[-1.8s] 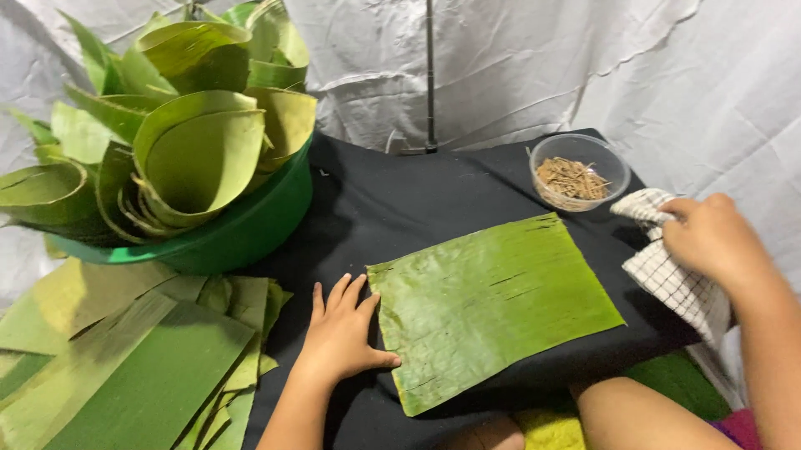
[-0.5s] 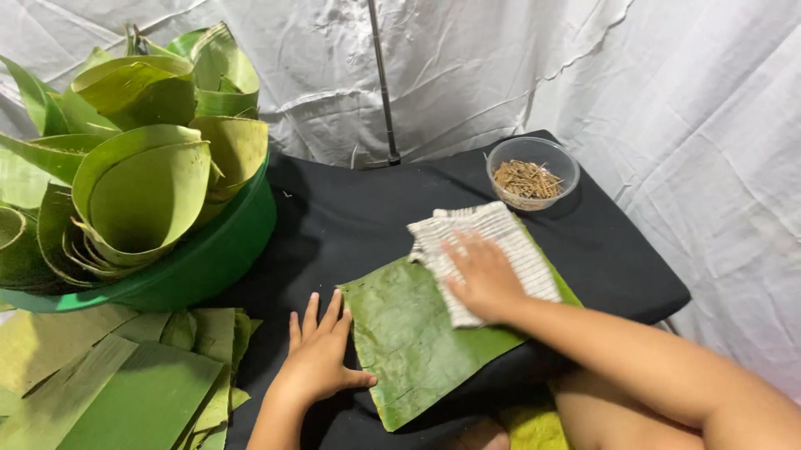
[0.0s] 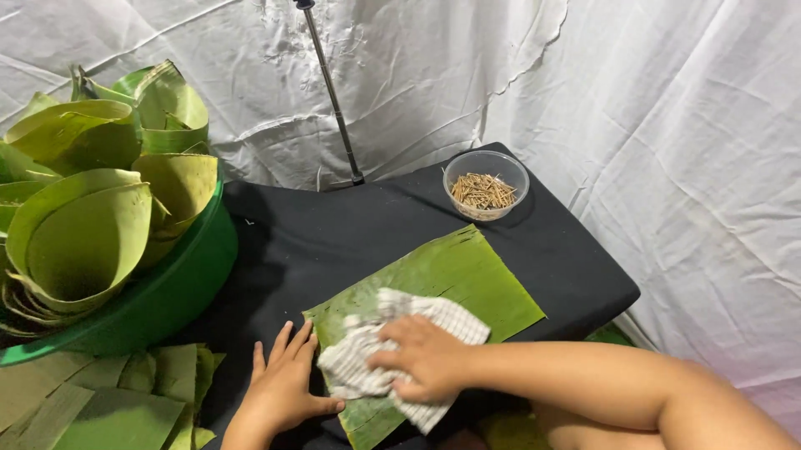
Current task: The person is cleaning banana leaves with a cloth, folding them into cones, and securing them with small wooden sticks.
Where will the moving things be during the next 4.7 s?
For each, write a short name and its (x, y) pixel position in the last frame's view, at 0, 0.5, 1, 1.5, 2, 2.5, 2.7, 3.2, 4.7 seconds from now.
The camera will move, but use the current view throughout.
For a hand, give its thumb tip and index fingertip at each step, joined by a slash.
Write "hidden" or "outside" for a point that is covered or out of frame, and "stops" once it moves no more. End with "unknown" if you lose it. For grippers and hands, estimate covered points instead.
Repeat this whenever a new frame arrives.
checkered cloth: (398, 350) (556, 266) (565, 270) stops
wide glossy banana leaf: (432, 297) (432, 297) (405, 328) (348, 335) (330, 318) (375, 314) (378, 308) (392, 336) (349, 343)
left hand: (340, 411)/(315, 336) (337, 368)/(318, 348) (308, 347)/(311, 332) (278, 347)/(294, 340) (298, 383)/(288, 313) (336, 371)/(316, 311) (337, 371)/(316, 312) (356, 362)/(359, 333) (326, 352)/(317, 309)
right hand: (399, 384)/(374, 364) (536, 268)/(538, 258) (475, 261)/(459, 215) (456, 251)/(448, 248) (489, 274)/(481, 280) (481, 263)/(471, 238) (487, 245)/(468, 239) (463, 254)/(447, 253) (418, 308)/(409, 305)

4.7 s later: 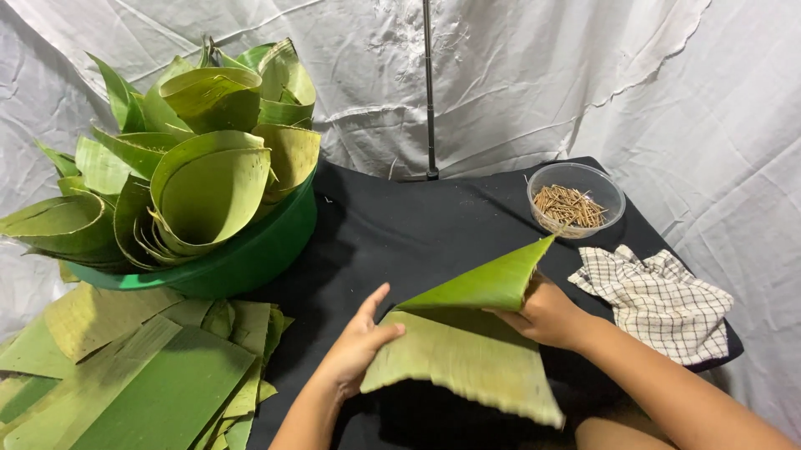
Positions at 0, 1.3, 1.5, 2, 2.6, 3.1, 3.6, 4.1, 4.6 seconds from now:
wide glossy banana leaf: (473, 331) (475, 316) (474, 313) (476, 304) (478, 322) (487, 308) (529, 231) (494, 181) (507, 178)
left hand: (398, 332)/(389, 289) (424, 399)/(457, 350) (428, 371)/(448, 350) (435, 353)/(427, 289) (449, 352)/(450, 366) (466, 364)/(435, 285) (497, 288)/(498, 269) (496, 218)/(506, 207) (515, 220)/(508, 199)
right hand: (494, 308)/(485, 303) (526, 309)/(477, 325) (481, 369)/(475, 334) (473, 337)/(470, 306) (484, 366)/(481, 346) (499, 335)/(495, 316) (631, 222)/(632, 202) (573, 209)/(566, 209) (547, 213)/(544, 211)

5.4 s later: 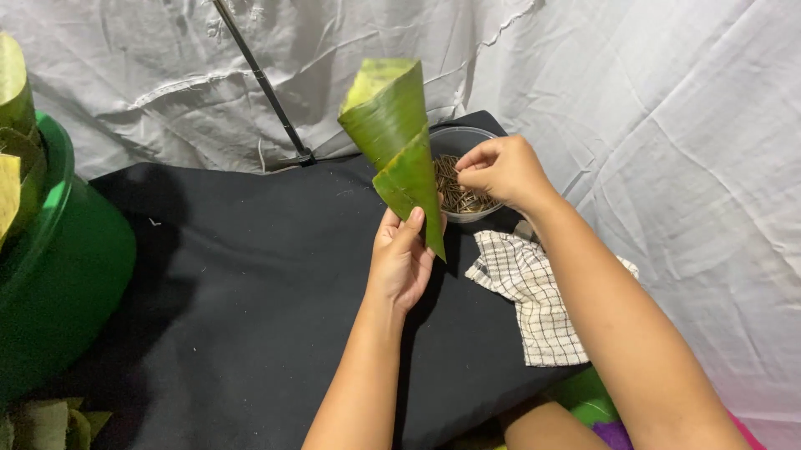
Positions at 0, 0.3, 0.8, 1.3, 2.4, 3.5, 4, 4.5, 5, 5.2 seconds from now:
wide glossy banana leaf: (398, 144) (395, 152) (405, 152) (416, 152) (431, 164) (431, 155) (446, 154) (438, 161) (440, 156) (443, 155)
small wooden stick: (456, 172) (433, 202) (438, 196) (441, 197) (436, 206) (447, 203) (457, 205) (456, 206) (450, 215) (447, 212)
left hand: (419, 210)/(412, 190) (419, 213)/(411, 195) (426, 212)/(410, 192) (431, 218)/(410, 188) (432, 228)/(420, 196) (434, 220)/(422, 190) (435, 222)/(427, 196) (434, 221)/(432, 202) (438, 225)/(435, 205) (438, 228)/(432, 207)
right hand: (463, 181)/(463, 168) (446, 211)/(436, 199) (455, 195)/(447, 192) (467, 184)/(448, 191) (452, 201)/(441, 207) (453, 204)/(459, 196) (462, 202)/(465, 196) (467, 200)/(465, 197) (457, 211)/(459, 205) (455, 214)/(457, 206)

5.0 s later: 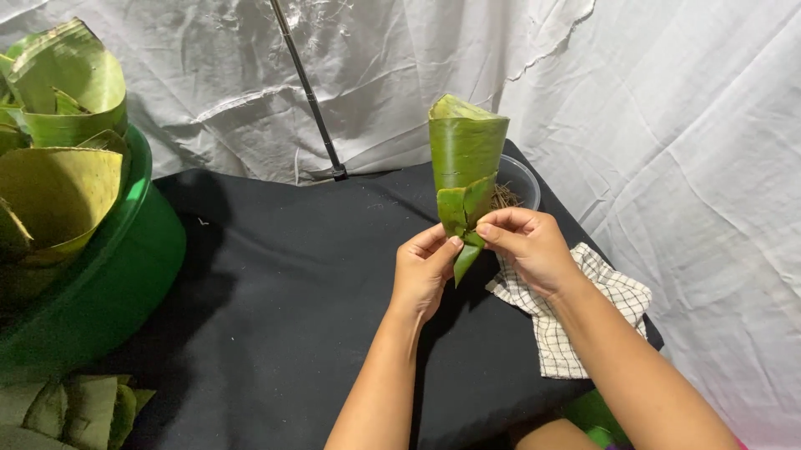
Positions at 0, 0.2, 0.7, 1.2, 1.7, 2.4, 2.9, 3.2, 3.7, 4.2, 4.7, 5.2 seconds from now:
wide glossy banana leaf: (466, 175) (468, 175) (471, 175) (512, 188) (478, 211) (445, 276) (429, 276) (432, 261) (415, 253) (416, 247) (416, 243) (405, 241)
small wooden stick: (472, 230) (469, 228) (458, 221) hidden hidden hidden hidden hidden hidden hidden hidden hidden
left hand: (461, 239)/(458, 221) (460, 242)/(454, 223) (462, 238)/(431, 198) (452, 240)/(441, 218) (376, 224)/(417, 230) (400, 219)/(412, 219) (391, 222)/(405, 200) (406, 228)/(405, 218) (394, 220)/(395, 218) (399, 223)/(399, 215) (384, 219)/(404, 215) (368, 222)/(393, 209)
right hand: (480, 227)/(481, 222) (477, 230)/(479, 223) (485, 222)/(500, 181) (536, 193)/(612, 146) (505, 258)/(502, 248) (448, 275)/(430, 253) (486, 285)/(420, 249) (480, 279)/(443, 214) (458, 277)/(420, 241) (454, 256)/(426, 249) (437, 284)/(422, 267) (437, 300)/(425, 269)

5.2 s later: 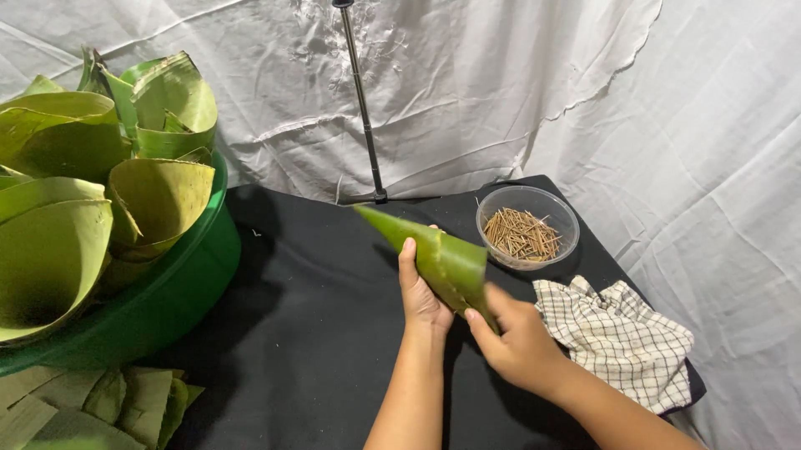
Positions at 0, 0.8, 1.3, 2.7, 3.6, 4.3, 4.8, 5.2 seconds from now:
wide glossy banana leaf: (443, 262) (458, 276) (467, 269) (166, 211) (241, 195) (254, 125) (232, 98) (206, 85)
green basin of leaf cones: (100, 260) (100, 260) (100, 260) (100, 260) (149, 255) (152, 251) (138, 246) (135, 239)
left hand: (409, 243)/(432, 231) (417, 235)/(458, 228) (453, 253)/(426, 233) (77, 287)/(89, 255) (44, 311)/(61, 310) (74, 326)/(101, 334) (63, 309)/(72, 322) (77, 309)/(87, 318)
right hand: (474, 320)/(462, 290) (503, 293)/(505, 242) (521, 310)/(496, 259) (226, 185)/(239, 182) (274, 232)/(267, 224) (291, 185)/(284, 187) (249, 213)/(266, 196) (249, 192)/(267, 183)

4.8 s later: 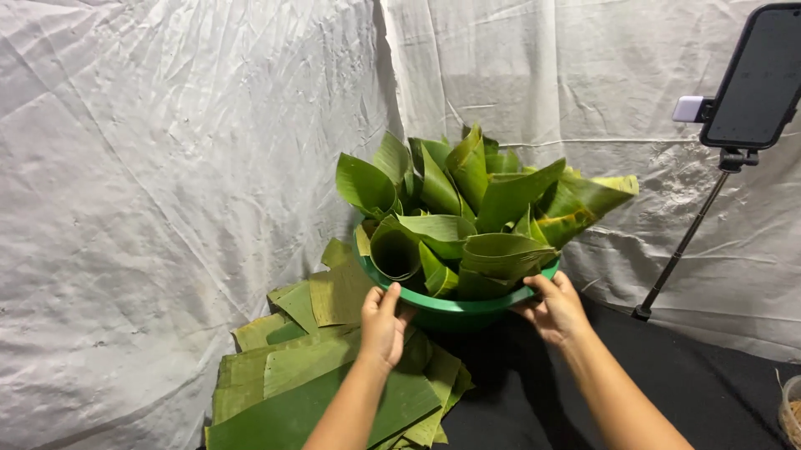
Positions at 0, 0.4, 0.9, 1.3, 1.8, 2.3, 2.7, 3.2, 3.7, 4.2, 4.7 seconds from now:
wide glossy banana leaf: (586, 202) (566, 186) stops
green basin of leaf cones: (459, 266) (455, 259) (464, 248) stops
dark green rectangular banana leaf: (313, 413) (313, 413) (313, 413) (318, 411) (318, 399) (317, 399) (316, 397) (316, 398) (325, 390) (285, 408) (248, 417)
stack of pale cut banana leaves: (323, 360) (323, 360) (323, 360) (323, 360) (323, 360) (323, 360) (323, 360) (323, 360) (323, 360) (362, 349) (347, 340)
left hand: (397, 280)/(394, 290) (406, 285)/(403, 293) (329, 387)/(319, 366) outside/(323, 420) (370, 376)/(366, 355) (351, 376)/(346, 378) (348, 419)/(337, 382) (356, 435)/(343, 389) (353, 438)/(345, 375) (339, 394)/(346, 370) (317, 380)/(313, 352)
right hand: (525, 278)/(539, 270) (528, 261)/(538, 260) (479, 343)/(477, 335) (416, 408)/(415, 382) (422, 417)/(418, 395) (420, 417)/(415, 396) (416, 394)/(424, 388) (395, 389)/(402, 382) outside (417, 403)/(409, 367) (407, 445)/(404, 413)

